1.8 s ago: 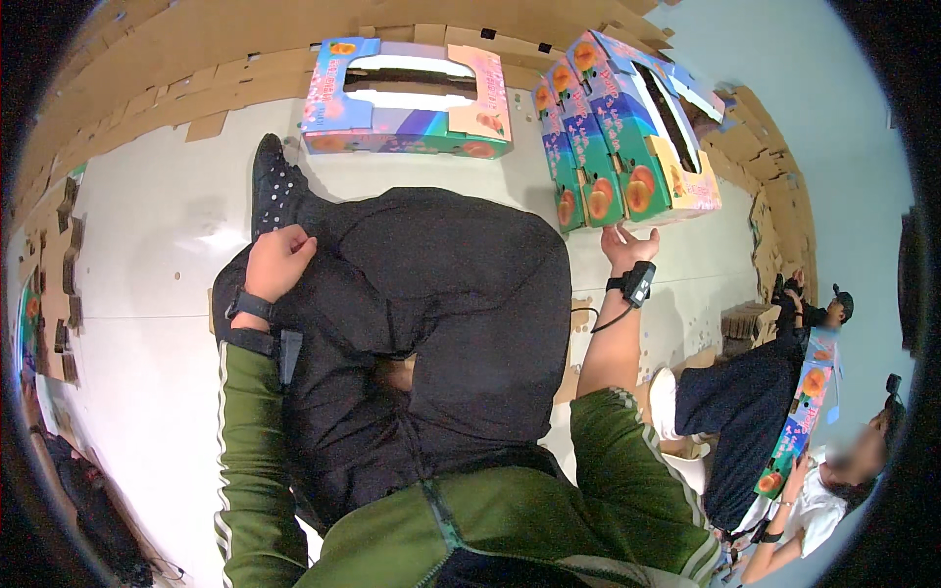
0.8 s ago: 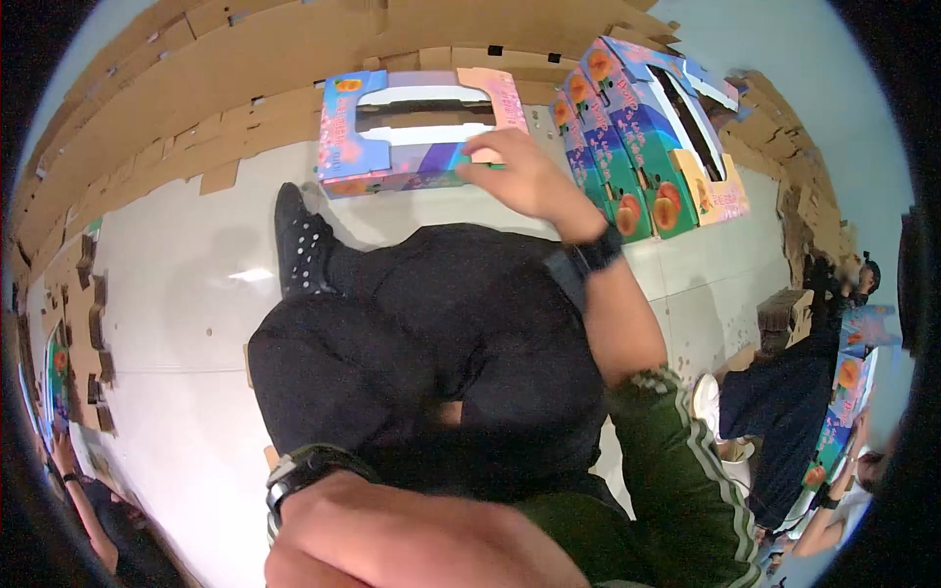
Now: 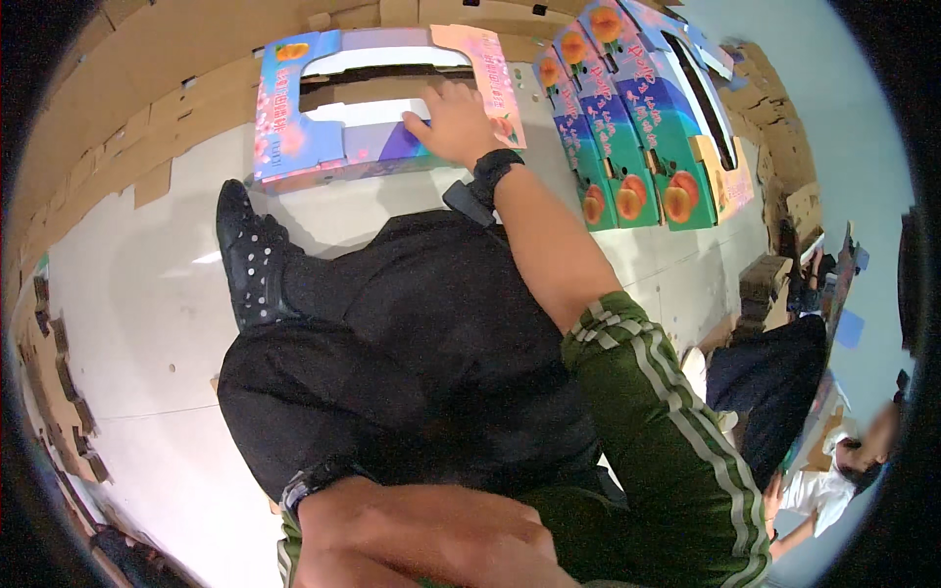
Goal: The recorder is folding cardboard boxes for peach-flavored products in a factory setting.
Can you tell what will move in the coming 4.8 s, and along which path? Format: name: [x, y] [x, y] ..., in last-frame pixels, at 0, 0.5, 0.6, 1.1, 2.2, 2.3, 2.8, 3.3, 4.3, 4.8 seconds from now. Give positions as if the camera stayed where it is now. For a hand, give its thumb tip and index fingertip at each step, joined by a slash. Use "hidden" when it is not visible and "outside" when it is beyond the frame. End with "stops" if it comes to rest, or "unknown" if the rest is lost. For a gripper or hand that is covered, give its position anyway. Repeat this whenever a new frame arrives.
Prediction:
colorful peach-print cardboard box: [385, 103] [383, 106] [391, 106] [383, 105] [385, 128] [383, 126] [407, 130] [389, 125] [451, 290] [410, 389]
left hand: outside outside outside [422, 556]/[450, 549] outside outside outside outside [360, 409]/[405, 346] [446, 553]/[445, 466]
right hand: [408, 119]/[431, 96] [401, 117]/[423, 93] [407, 116]/[429, 94] [429, 166]/[433, 100] [443, 223]/[444, 185] [440, 224]/[438, 186] [437, 229]/[432, 212] [422, 211]/[420, 203] [439, 392]/[439, 375] [427, 456]/[412, 434]

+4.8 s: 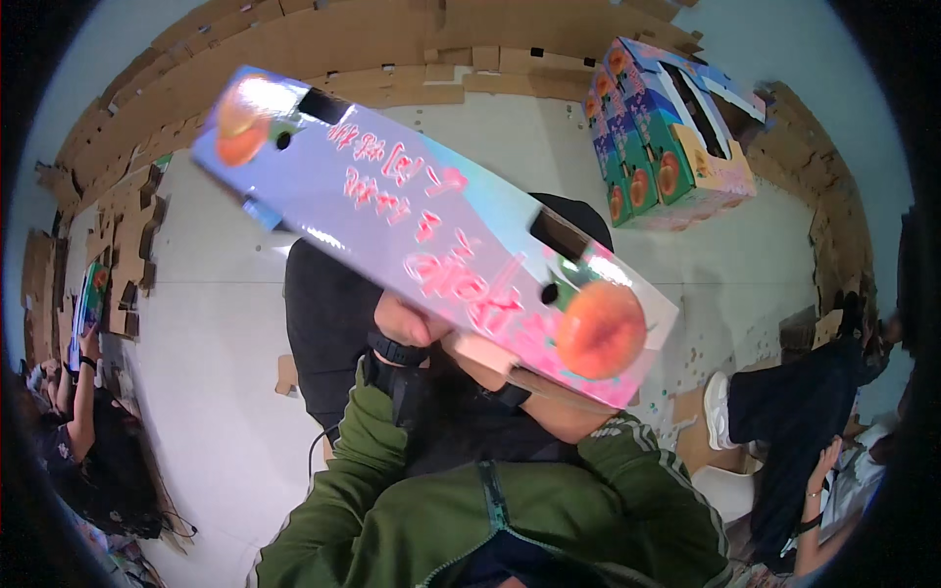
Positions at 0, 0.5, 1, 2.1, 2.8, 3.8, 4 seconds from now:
colorful peach-print cardboard box: [434, 235] [404, 209] [405, 206] [401, 201] [389, 196] [378, 196] [379, 201]
left hand: [406, 347]/[435, 246] [454, 258]/[453, 215] [439, 280]/[452, 218] [505, 277]/[492, 237] [340, 208]/[378, 164] stops
right hand: [431, 328]/[425, 304] [484, 389]/[470, 351] [517, 275]/[551, 223] [520, 268]/[552, 226] [529, 273]/[543, 208] stops

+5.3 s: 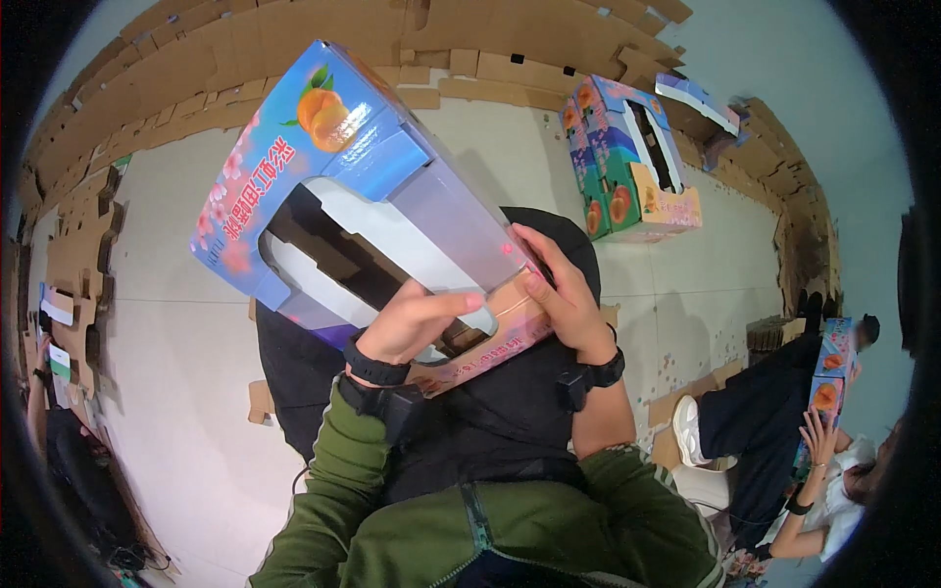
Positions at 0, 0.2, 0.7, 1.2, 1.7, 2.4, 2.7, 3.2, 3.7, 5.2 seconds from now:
colorful peach-print cardboard box: [375, 228] [370, 227] [373, 235] [373, 238] [369, 239] [362, 229] [351, 230] [372, 229] [375, 224] [375, 232]
left hand: [473, 294]/[485, 253] [500, 306]/[489, 261] [503, 308]/[491, 276] [502, 307]/[489, 272] [497, 303]/[482, 265] [494, 303]/[484, 257] [489, 280]/[470, 234] [474, 268]/[448, 210] [304, 189]/[335, 163] [356, 168]/[359, 159]
right hand: [525, 277]/[522, 230] [527, 282]/[523, 231] [517, 295]/[518, 240] [516, 291]/[518, 236] [512, 289]/[516, 235] [492, 267]/[515, 230] [482, 250]/[500, 213] [410, 184]/[444, 162] [407, 200]/[447, 185] [400, 190]/[440, 180]

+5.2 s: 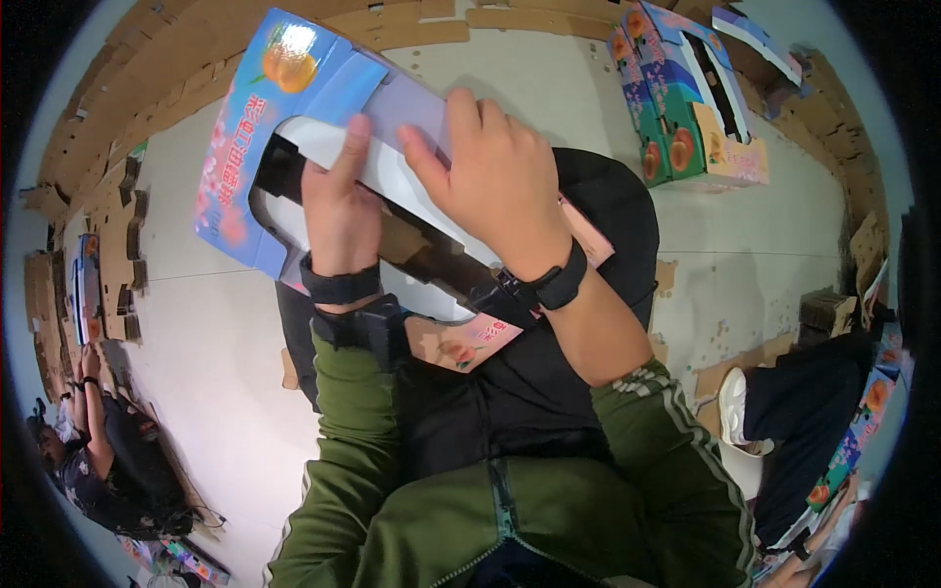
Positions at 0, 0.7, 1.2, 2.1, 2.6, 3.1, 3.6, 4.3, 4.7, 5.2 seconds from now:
colorful peach-print cardboard box: [385, 191] [379, 204] [388, 195] [391, 200] [387, 200] [380, 209] [384, 213] stops
left hand: [353, 121]/[360, 108] [483, 348]/[489, 295] [488, 320]/[478, 332] [289, 315]/[281, 244] [278, 310]/[292, 263] [252, 307]/[277, 273] [260, 300]/[267, 285] [280, 231]/[291, 213] [277, 252]/[289, 230] [260, 285]/[278, 268]
right hand: [411, 139]/[460, 123] [410, 151]/[458, 127] [411, 170]/[462, 131] [410, 167]/[460, 129] [402, 176]/[449, 126] [397, 187]/[448, 130] [392, 195]/[445, 133] [399, 171]/[449, 124] [397, 183]/[450, 130] [404, 178]/[446, 124]

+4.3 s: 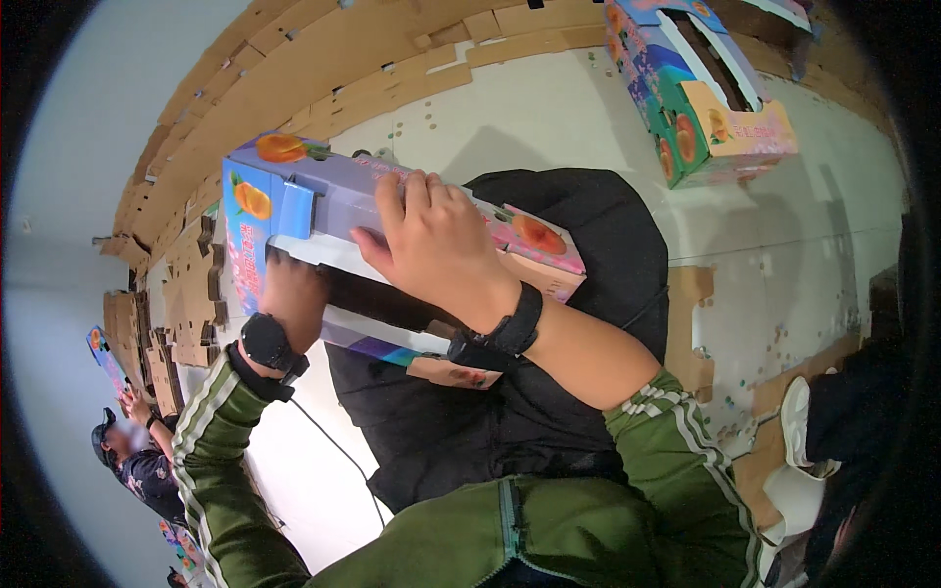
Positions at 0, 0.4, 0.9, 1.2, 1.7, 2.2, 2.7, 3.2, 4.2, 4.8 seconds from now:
colorful peach-print cardboard box: [385, 253] [384, 256] [382, 256] [375, 260] [265, 118] [344, 173] [340, 196] [334, 216] [328, 159] [409, 137]
left hand: [310, 278]/[319, 264] [311, 294]/[321, 277] [299, 319]/[313, 306] [297, 343]/[305, 307] [328, 199]/[308, 167] [315, 209]/[339, 174] [350, 267]/[372, 237] [367, 273]/[385, 231] [422, 246]/[391, 197] [478, 229]/[443, 195]
right hand: [367, 227]/[397, 183] [364, 237]/[394, 189] [366, 234]/[390, 184] [524, 141]/[527, 122] [460, 206]/[470, 172] [483, 209]/[486, 189] [496, 210]/[496, 197] [506, 204]/[502, 191] [498, 203]/[497, 191] [478, 211]/[506, 124]

